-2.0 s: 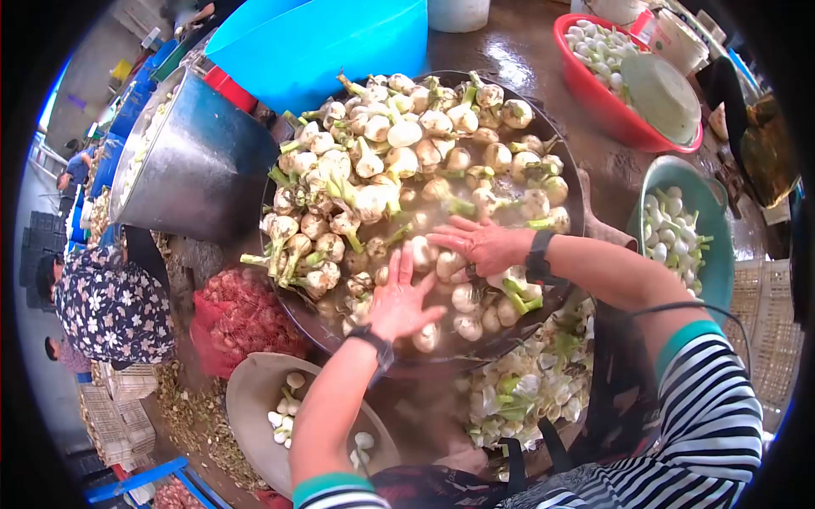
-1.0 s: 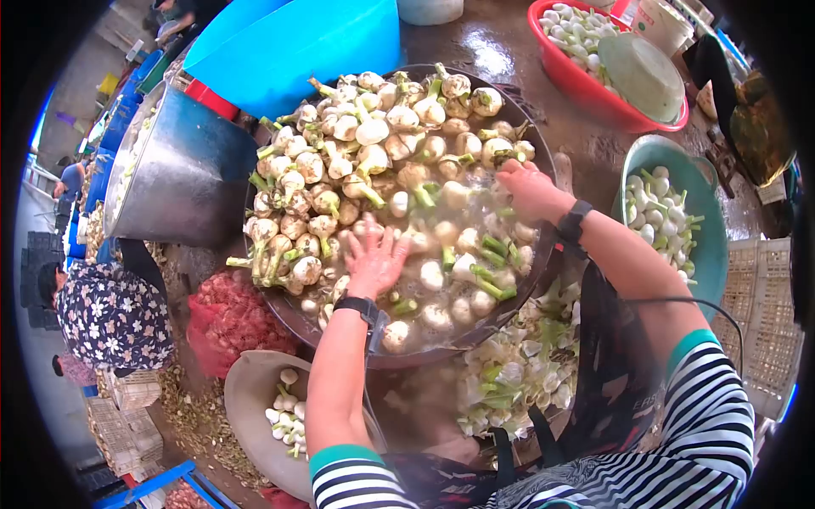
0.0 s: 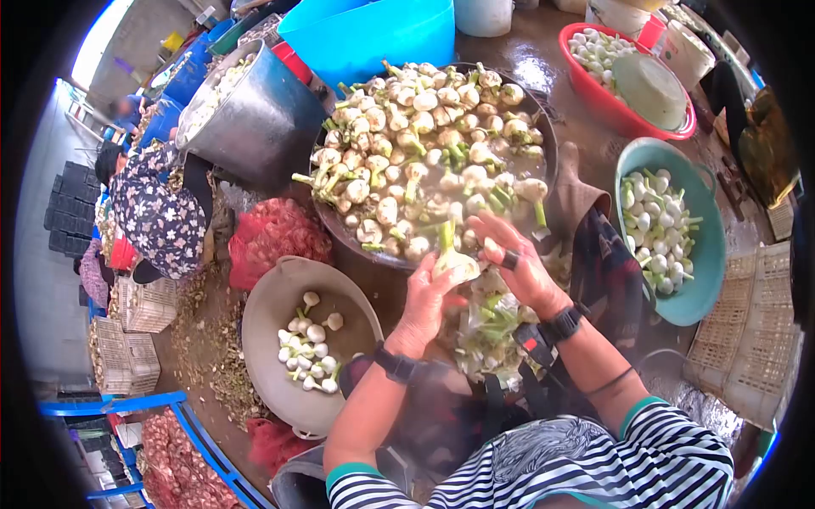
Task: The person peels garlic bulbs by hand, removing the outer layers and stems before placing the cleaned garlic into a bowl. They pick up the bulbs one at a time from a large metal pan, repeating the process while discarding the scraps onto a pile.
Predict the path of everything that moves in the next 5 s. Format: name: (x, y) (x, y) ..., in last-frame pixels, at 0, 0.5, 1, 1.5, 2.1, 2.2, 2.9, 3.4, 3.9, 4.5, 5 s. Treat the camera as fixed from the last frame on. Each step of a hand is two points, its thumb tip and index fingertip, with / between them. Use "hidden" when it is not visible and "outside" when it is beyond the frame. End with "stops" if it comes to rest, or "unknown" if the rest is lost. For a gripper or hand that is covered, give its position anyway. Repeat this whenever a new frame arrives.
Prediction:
garlic bulb with green stem: (455, 266) (463, 291) (457, 285) (463, 296) (454, 281) (449, 288) (454, 280) (445, 266) (447, 282) (453, 271) (448, 263)
left hand: (459, 266)/(460, 252) (489, 308)/(463, 263) (432, 271)/(464, 264) (455, 269)/(463, 265) (437, 253)/(450, 254) (429, 257)/(455, 260) (457, 264)/(435, 233) (441, 261)/(432, 244) (428, 270)/(447, 248) (444, 259)/(441, 243) (450, 259)/(431, 239)
right hand: (497, 249)/(481, 217) (480, 284)/(471, 261) (489, 278)/(479, 261) (477, 288)/(471, 272) (470, 282)/(474, 278) (471, 287)/(473, 286) (484, 297)/(459, 261) (474, 284)/(471, 278) (499, 277)/(499, 268) (469, 283)/(459, 252) (475, 280)/(472, 266)

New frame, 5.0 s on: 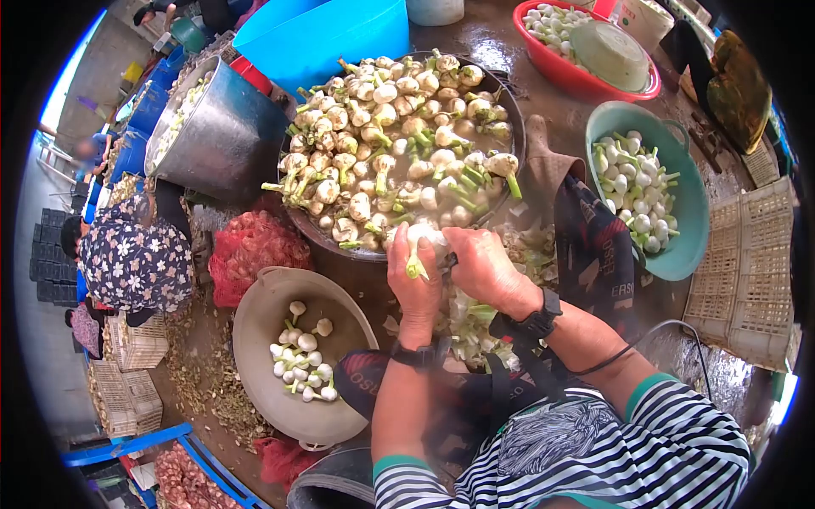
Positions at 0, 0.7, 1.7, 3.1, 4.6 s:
garlic bulb with green stem: (425, 244) (425, 247) (415, 265) (440, 284) (444, 281)
left hand: (427, 239)/(405, 224) (409, 250)/(410, 223) (385, 243)/(410, 236) (449, 258)/(417, 227) (440, 247)/(416, 218)
right hand: (456, 258)/(450, 244) (471, 283)/(464, 261) (492, 239)/(478, 231) (437, 231)/(425, 218) (456, 253)/(449, 242)

